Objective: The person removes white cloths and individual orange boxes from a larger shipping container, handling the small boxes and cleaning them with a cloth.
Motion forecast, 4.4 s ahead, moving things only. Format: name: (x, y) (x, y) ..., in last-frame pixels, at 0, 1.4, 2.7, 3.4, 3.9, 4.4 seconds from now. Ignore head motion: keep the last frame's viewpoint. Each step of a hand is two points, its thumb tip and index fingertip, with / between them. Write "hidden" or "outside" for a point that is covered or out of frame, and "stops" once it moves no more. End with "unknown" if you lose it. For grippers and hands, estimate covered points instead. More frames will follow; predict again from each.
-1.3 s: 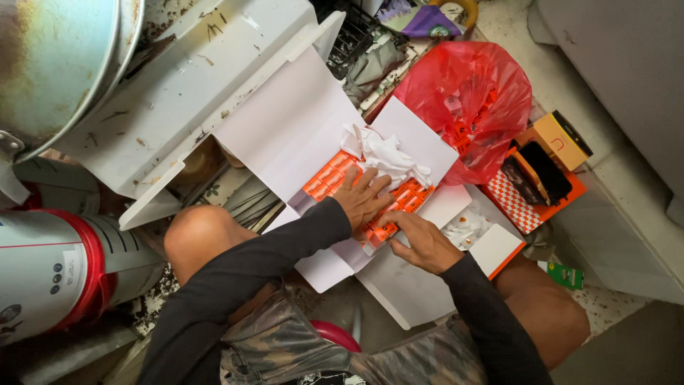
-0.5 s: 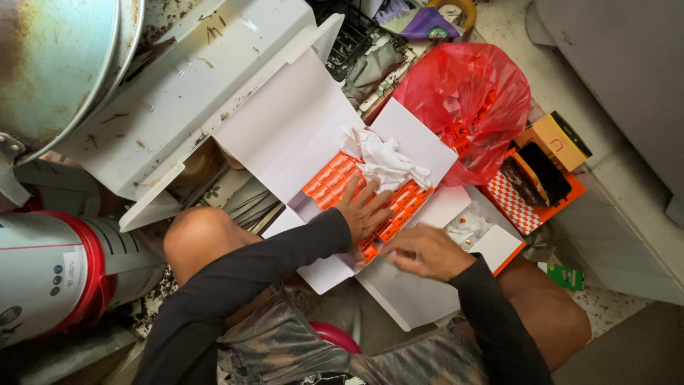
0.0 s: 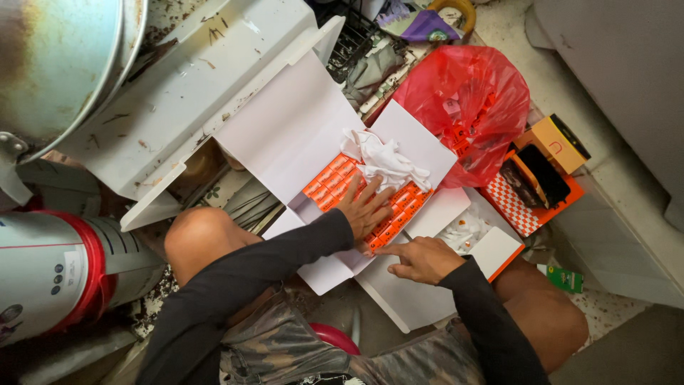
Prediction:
white cloth: (386, 160) (355, 171) (356, 163) (356, 188) (361, 200) (355, 168)
left hand: (369, 256)/(387, 209) (326, 170)/(332, 146) (297, 197)/(316, 194) (319, 210)/(311, 206) stops
right hand: (393, 269)/(380, 253) (362, 178)/(355, 166) (354, 175)/(347, 156) (345, 217)/(331, 200) (353, 227)/(341, 212) (343, 184)/(333, 161)

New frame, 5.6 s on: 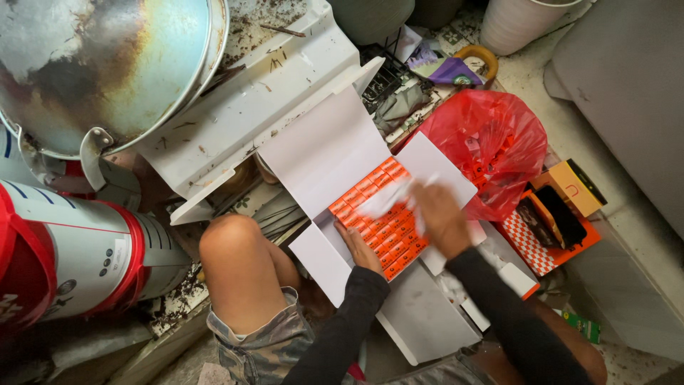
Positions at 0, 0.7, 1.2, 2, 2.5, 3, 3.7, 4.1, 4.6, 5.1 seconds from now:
white cloth: (391, 198) (351, 220) (360, 205) (387, 198) (423, 168) (408, 182) (416, 171) (416, 182) (415, 184) (407, 189)
small white nozzle bottle: hidden hidden hidden hidden hidden hidden (500, 229) (462, 184) (431, 180) (425, 170)
left hand: (347, 228)/(333, 224) (345, 225)/(338, 222) (344, 226)/(334, 223) (396, 224)/(402, 215) (401, 178)/(407, 171) (398, 177)/(396, 165) (425, 199)/(424, 192) (417, 190)/(419, 170) (415, 174)/(410, 166) (420, 181)/(417, 170)
right hand: (418, 202)/(411, 187) (384, 246)/(368, 238) (367, 212)/(354, 205) (503, 215)/(496, 205) (464, 275)/(474, 260) (462, 268)/(472, 259) (517, 238)/(519, 217) (467, 198)/(472, 182) (438, 194)/(439, 184) (429, 189)/(431, 182)

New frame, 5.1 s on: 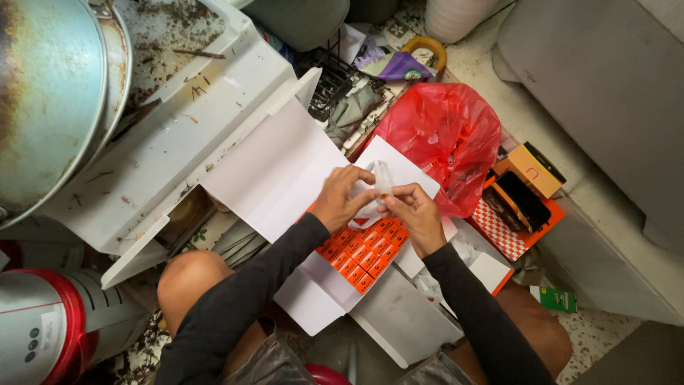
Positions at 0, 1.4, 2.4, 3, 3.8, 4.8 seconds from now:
white cloth: (367, 203) (383, 203) (383, 202) (385, 199) (388, 203) (397, 197)
small white nozzle bottle: (383, 181) (384, 179) (384, 180) (372, 172) (385, 174) (381, 182)
left hand: (378, 194)/(374, 181) (378, 186)/(380, 168) (396, 209)/(388, 167) (373, 182)/(373, 163) (383, 187)/(387, 168) (386, 197)/(384, 189)
right hand: (390, 200)/(391, 191) (387, 192)/(395, 186) (389, 194)/(397, 190) (390, 195)/(396, 187) (396, 191)/(400, 181) (410, 181)/(414, 175)

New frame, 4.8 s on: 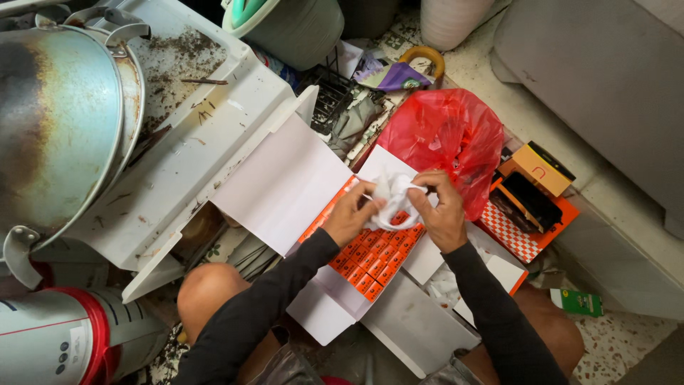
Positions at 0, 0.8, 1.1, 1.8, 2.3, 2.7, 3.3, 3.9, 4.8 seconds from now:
white cloth: (398, 203) (393, 217) (405, 215) (411, 211) (383, 215) (397, 214) (389, 217) (409, 214) (389, 214)
small white nozzle bottle: (382, 189) (383, 189) (397, 197) (393, 201) (377, 182) (391, 192) (373, 181) (399, 201) (370, 176)
left hand: (388, 204)/(385, 196) (385, 200)/(382, 187) (390, 209)/(397, 200) (395, 211)/(392, 200) (373, 190)/(373, 185) (390, 204)/(391, 194) (373, 190)/(372, 182) (393, 212)/(397, 199) (375, 189)/(374, 181)
right hand: (409, 186)/(413, 180) (396, 202)/(406, 193) (392, 204)/(401, 190) (409, 190)/(417, 192) (379, 209)/(386, 203) (394, 201)/(403, 188) (393, 204)/(400, 196) (407, 192)/(415, 188) (398, 198)/(412, 189)

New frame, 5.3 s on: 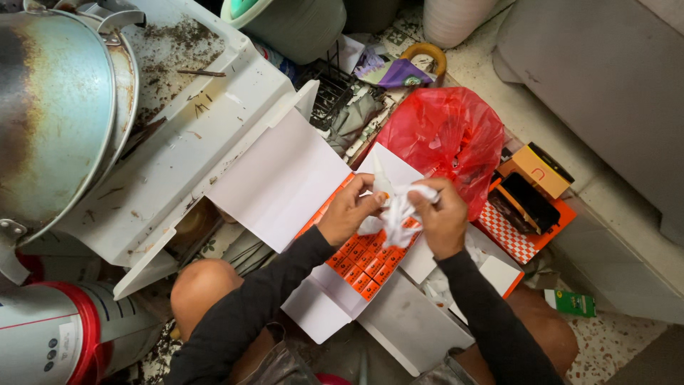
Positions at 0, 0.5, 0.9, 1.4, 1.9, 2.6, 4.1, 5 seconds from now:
white cloth: (400, 214) (405, 216) (382, 218) stops
small white nozzle bottle: (382, 183) (393, 205) (341, 148) (339, 151) (338, 152) (351, 160) (418, 208) (389, 205)
left hand: (385, 196)/(387, 185) (398, 223)/(402, 218) (346, 164)/(346, 155) (343, 166)/(343, 156) (341, 165)/(340, 156) (351, 174)/(349, 161) (398, 234)/(407, 226) (393, 216)/(387, 198)
right hand: (409, 192)/(417, 183) (415, 188)/(422, 178) (378, 213)/(384, 199) (447, 185)/(447, 179) (432, 182)/(439, 163) (447, 171)/(451, 160) (426, 196)/(421, 194) (402, 207)/(399, 204)

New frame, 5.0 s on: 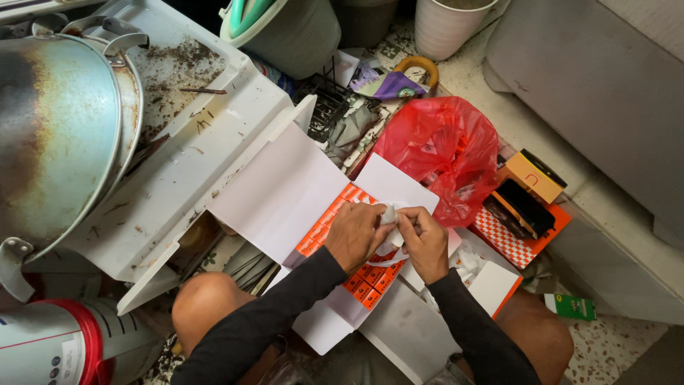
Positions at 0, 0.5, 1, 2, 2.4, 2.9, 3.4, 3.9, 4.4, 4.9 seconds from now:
small orange box: hidden hidden (379, 222) (378, 223) (398, 227) (399, 229) (399, 228) (400, 228) (399, 228) (393, 220)
left hand: (393, 226)/(386, 208) (391, 223)/(383, 213) (392, 224)/(388, 211) (401, 239)/(384, 204) (400, 232)/(395, 204) (398, 233)/(397, 214) (395, 228)/(393, 217) (395, 229)/(393, 206) (396, 229)/(399, 212) (387, 223)/(390, 217)
right hand: (402, 217)/(398, 214) (408, 211)/(403, 208) (407, 208)/(403, 207) (394, 238)/(403, 212) (418, 223)/(416, 210) (407, 227)/(404, 215) (406, 225)/(412, 219) (411, 219)/(411, 212) (407, 221)/(408, 215) (396, 224)/(398, 216)

